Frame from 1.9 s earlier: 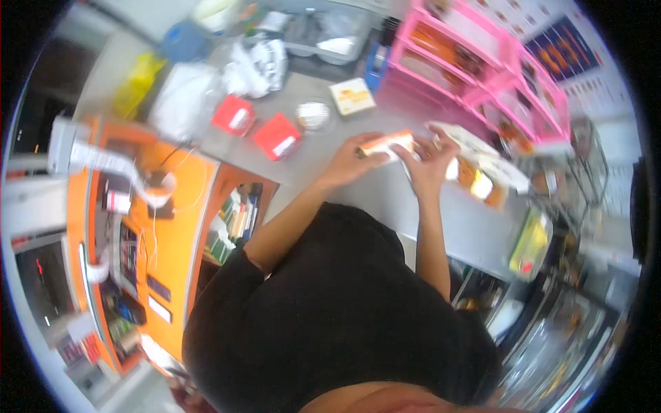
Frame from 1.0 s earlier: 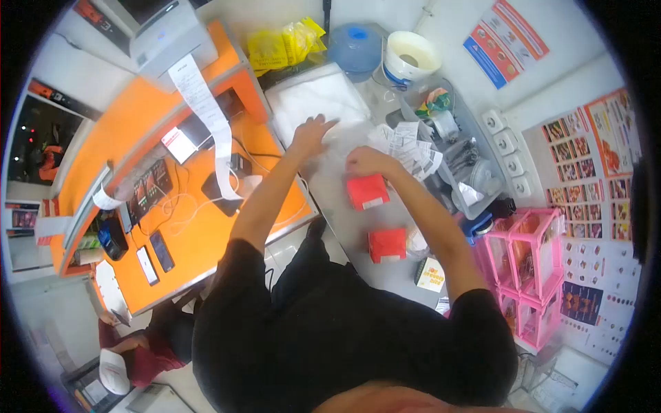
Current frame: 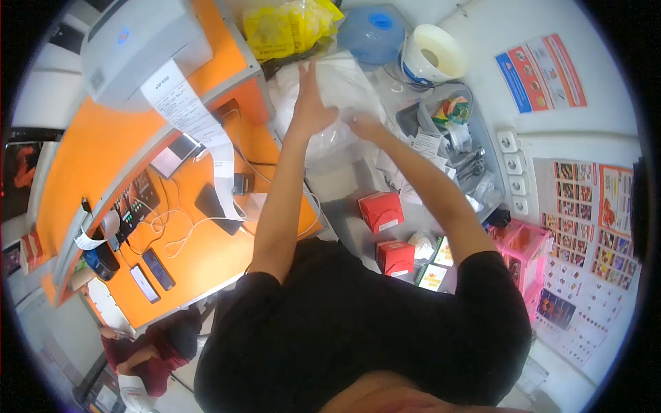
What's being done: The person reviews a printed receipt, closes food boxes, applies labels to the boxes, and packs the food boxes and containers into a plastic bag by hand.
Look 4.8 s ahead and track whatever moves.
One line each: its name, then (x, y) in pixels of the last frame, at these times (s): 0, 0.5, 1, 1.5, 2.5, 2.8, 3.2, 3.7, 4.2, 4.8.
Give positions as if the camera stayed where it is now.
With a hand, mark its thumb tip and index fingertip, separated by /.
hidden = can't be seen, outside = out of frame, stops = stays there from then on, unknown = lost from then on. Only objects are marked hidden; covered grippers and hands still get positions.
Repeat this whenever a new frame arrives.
large clear plastic bag: (333, 124) (523, 255) (510, 307) (463, 324) (386, 306) (376, 303) (346, 305) (323, 325) (356, 326) (350, 326)
left hand: (335, 109)/(312, 63) (341, 138)/(322, 105) (399, 253)/(494, 254) (393, 360)/(448, 330) (333, 321)/(333, 315) (335, 315)/(336, 313) (296, 310)/(300, 306) (247, 317)/(240, 327) (299, 283)/(295, 272) (320, 318)/(324, 311)
right hand: (339, 119)/(342, 113) (628, 190)/(601, 200) (588, 301)/(584, 287) (513, 291)/(500, 285) (348, 331)/(349, 324) (352, 322)/(350, 316) (378, 291)/(374, 292) (370, 313)/(377, 297) (398, 363)/(392, 351) (377, 337)/(375, 328)

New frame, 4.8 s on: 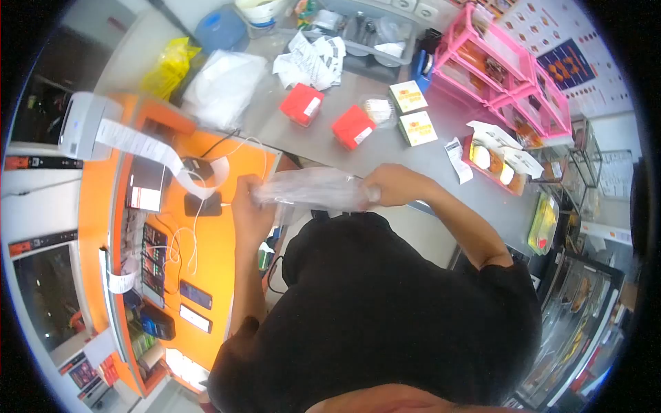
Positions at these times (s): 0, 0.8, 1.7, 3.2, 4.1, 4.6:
red food box: (353, 126) (353, 126) (350, 129) (329, 138) stops
red food box: (302, 104) (302, 104) (302, 104) (347, 98) (357, 141) (360, 143)
large clear plastic bag: (313, 190) (328, 187) (338, 172) (351, 145) (340, 144) (341, 135)
left hand: (272, 197)/(260, 181) (268, 218)/(282, 198) (303, 179)/(288, 159) (337, 138)/(313, 118) (329, 136)/(312, 117) (297, 123)/(299, 101)
right hand: (367, 192)/(358, 184) (399, 151)/(394, 150) (364, 129)/(338, 108) (345, 111)/(354, 77) (362, 160)/(365, 125) (381, 141)/(382, 105)

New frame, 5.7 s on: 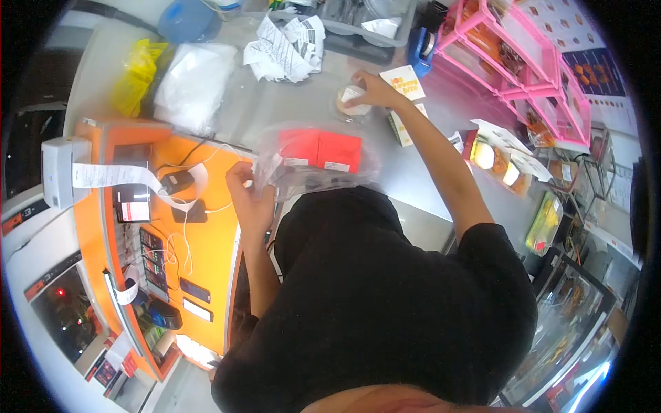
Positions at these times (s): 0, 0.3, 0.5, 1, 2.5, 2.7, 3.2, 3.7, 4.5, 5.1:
cream food box with yellow lettering: (407, 124) (407, 124) (407, 124) (407, 124) (402, 127) (352, 153) (341, 154) (341, 155) hidden hidden
cream food box with yellow lettering: (403, 84) (403, 84) (403, 84) (403, 84) (403, 84) (403, 84) (403, 84) (398, 83) (343, 153) (343, 153)
red food box: (339, 152) (339, 152) (339, 152) (333, 150) (299, 148) stops
round clear food container: (353, 100) (353, 89) (353, 89) (353, 89) (353, 89) (353, 89) (353, 89) (353, 89) (354, 89) (362, 90)
large clear plastic bag: (318, 160) (319, 161) (315, 162) (312, 161) (328, 149) (321, 146) stops
left hand: (264, 186)/(248, 165) (270, 185)/(266, 176) (257, 178)/(249, 177) (291, 143)/(286, 125) (308, 152)/(273, 121) (306, 149)/(271, 122) (307, 151)/(274, 128) (304, 153)/(272, 127) (307, 151)/(266, 116) (301, 148)/(260, 116)
right hand: (348, 107)/(354, 79) (369, 87)/(382, 68) (404, 128)/(425, 112) (339, 168)/(340, 132) (399, 130)/(408, 116) (354, 151)/(352, 137) (337, 171)/(345, 143) (390, 102)/(406, 72) (354, 104)/(368, 72) (353, 94)/(373, 65)

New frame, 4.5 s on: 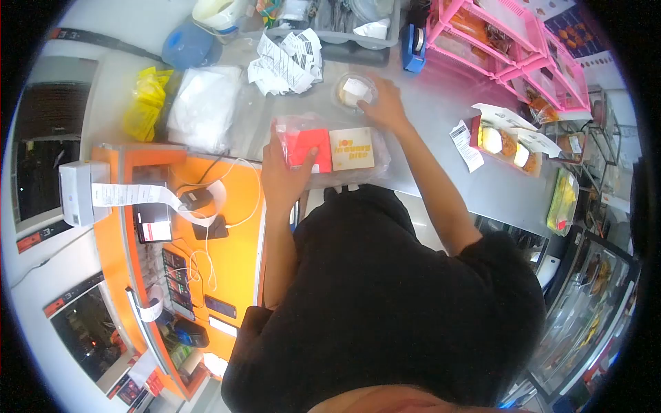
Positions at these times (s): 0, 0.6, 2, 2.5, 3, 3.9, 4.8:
round clear food container: (355, 92) (364, 93) (356, 141) stops
large clear plastic bag: (333, 150) (332, 149) (331, 153) (333, 149) (333, 151) (319, 119) (326, 120)
left hand: (317, 151)/(275, 122) (311, 149)/(269, 123) (310, 152)/(276, 125) (307, 153)/(277, 127) (282, 155)/(266, 137) (200, 147)/(210, 140) (184, 47)/(191, 43)
right hand: (358, 105)/(365, 73) (355, 97)/(370, 68) (360, 166)/(379, 156) (385, 146)/(384, 147) (415, 140)/(418, 130) (399, 55)/(383, 37) outside

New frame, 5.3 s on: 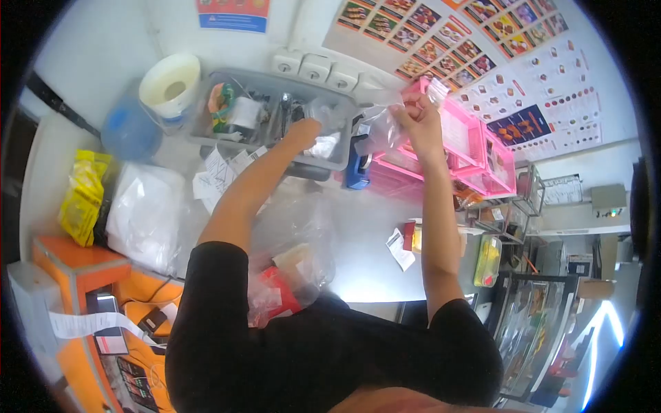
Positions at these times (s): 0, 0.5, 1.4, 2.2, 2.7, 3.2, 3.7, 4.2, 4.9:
large clear plastic bag: (292, 253) (292, 253) (292, 253) (292, 253) (292, 253) (292, 253) (292, 253) (276, 269) (273, 264)
thin clear plastic glove: (382, 124) (334, 124) (166, 271) (170, 259) (242, 163) (244, 133) (225, 203) (214, 272) hidden
black plastic cutlery: hidden hidden (282, 121) (287, 117) (312, 98) (267, 115) (252, 195) (245, 258) (255, 258)
left hand: (319, 141)/(315, 133) (325, 121)/(323, 109) (144, 260)/(155, 239) (146, 233)/(162, 222) (237, 123)/(240, 118) (222, 95)/(238, 87) (117, 234)/(128, 189) (212, 291)/(211, 274) (231, 306)/(220, 277)
right hand: (394, 110)/(398, 100) (335, 116)/(333, 110) (283, 117)/(297, 104) (286, 112)/(295, 103) (304, 97)/(311, 72) (252, 122)/(249, 97) (253, 118)/(257, 129) (261, 257)/(248, 254) (267, 264)/(264, 262)

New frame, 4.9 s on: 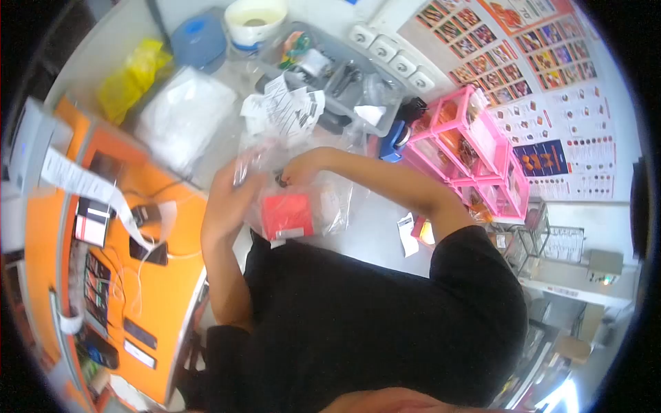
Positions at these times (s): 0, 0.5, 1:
thin clear plastic glove: hidden (374, 88) (373, 114)
left hand: (262, 181)/(263, 152) (244, 196)/(243, 166) (246, 200)/(244, 171)
right hand: (293, 185)/(289, 186) (369, 114)/(366, 108) (390, 106)/(390, 102)

